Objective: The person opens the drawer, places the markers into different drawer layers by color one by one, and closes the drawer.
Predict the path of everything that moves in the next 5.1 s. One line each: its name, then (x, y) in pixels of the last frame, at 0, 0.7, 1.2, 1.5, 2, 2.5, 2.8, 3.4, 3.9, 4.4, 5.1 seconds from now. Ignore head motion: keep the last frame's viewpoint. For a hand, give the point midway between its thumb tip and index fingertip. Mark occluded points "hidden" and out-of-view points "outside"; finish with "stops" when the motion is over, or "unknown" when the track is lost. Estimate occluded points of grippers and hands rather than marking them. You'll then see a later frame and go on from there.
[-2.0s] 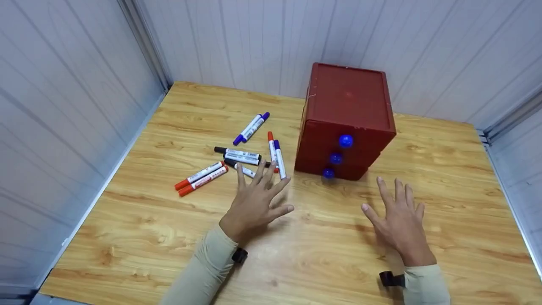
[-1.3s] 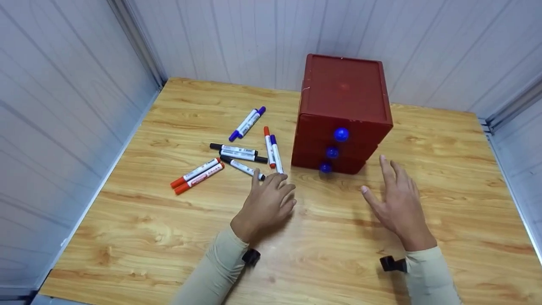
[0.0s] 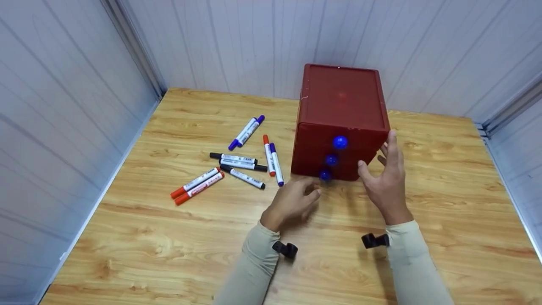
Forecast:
dark red drawer with blue knob: (326, 171) (326, 171) (326, 171) (326, 171) (326, 172) (326, 172) (326, 173) (327, 180) (326, 185) (327, 191) (325, 197)
left hand: (317, 186) (323, 179) (326, 178) (330, 178) (330, 177) (332, 180) (331, 183) (330, 192) (328, 201) (328, 211) (327, 227)
right hand: (372, 146) (362, 140) (363, 139) (362, 139) (362, 139) (362, 139) (363, 139) (363, 139) (364, 139) stops

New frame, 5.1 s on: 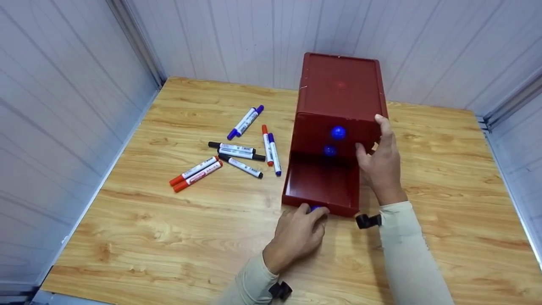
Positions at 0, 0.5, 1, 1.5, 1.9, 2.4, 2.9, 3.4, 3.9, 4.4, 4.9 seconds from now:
left hand: (323, 215) (325, 224) (326, 226) (326, 227) (321, 226) (298, 201) (277, 176) (267, 160) (261, 154) (267, 159) (266, 164)

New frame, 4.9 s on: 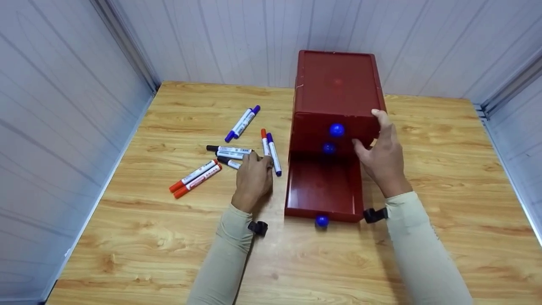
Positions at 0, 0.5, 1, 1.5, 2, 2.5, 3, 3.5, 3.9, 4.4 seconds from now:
red-capped white marker: (266, 148) (266, 153) (268, 161) (276, 161) (280, 158) (279, 158) (277, 151) (284, 150) (292, 152) (309, 167)
blue-capped white marker: (274, 154) (274, 154) (285, 153) stops
left hand: (266, 165) (269, 169) (265, 161) (280, 160) (278, 156) (280, 164) (279, 159) (287, 159) (295, 162) (309, 176)

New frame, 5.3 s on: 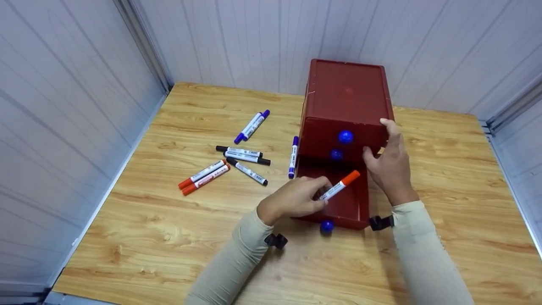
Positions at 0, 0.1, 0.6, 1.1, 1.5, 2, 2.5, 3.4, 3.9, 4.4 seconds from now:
red-capped white marker: (335, 189) (336, 187) (333, 196) (337, 204) (337, 206) (335, 211) hidden hidden hidden hidden
left hand: (326, 197) (324, 195) (317, 199) (320, 205) (321, 205) (324, 206) (326, 198) (306, 179) (282, 173) (266, 169)

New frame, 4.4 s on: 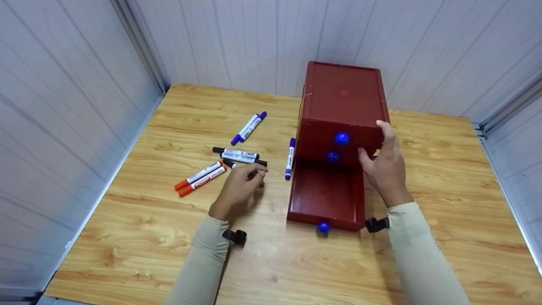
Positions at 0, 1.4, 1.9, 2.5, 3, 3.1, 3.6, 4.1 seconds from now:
red-capped white marker: (202, 181) (202, 181) (203, 181) (202, 181) (207, 178) (210, 176) (216, 173) (222, 172)
left hand: (263, 171) (210, 170) (210, 172) (210, 170) (216, 166) (218, 165) (219, 161) (222, 159)

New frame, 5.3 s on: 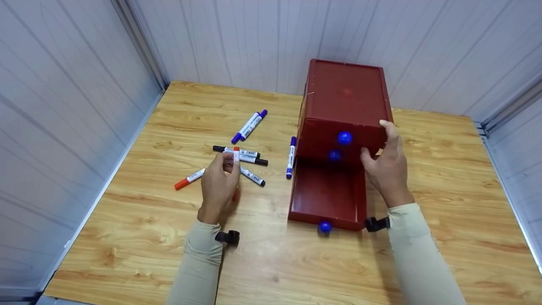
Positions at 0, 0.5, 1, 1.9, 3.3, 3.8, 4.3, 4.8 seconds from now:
red-capped white marker: (236, 174) (249, 180) (257, 177) (270, 171) (302, 168) (318, 172) (321, 181) (324, 189)
left hand: (234, 158) (247, 162) (252, 163) (260, 159) (295, 153) (321, 159) (334, 170) (328, 185)

